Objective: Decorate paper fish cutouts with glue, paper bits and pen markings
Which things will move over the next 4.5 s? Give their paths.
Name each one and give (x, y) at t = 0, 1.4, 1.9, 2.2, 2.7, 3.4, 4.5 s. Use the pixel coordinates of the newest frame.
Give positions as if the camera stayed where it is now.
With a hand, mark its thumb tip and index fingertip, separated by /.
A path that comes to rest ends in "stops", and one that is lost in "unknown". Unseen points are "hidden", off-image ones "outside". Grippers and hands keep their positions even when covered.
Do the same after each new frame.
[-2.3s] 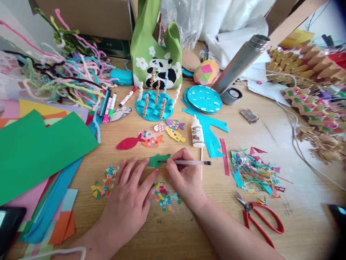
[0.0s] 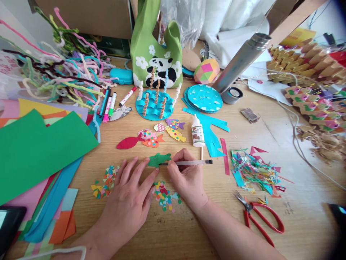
right hand: (169, 163)/(175, 168) (167, 156)/(172, 161) (169, 156)/(174, 162) stops

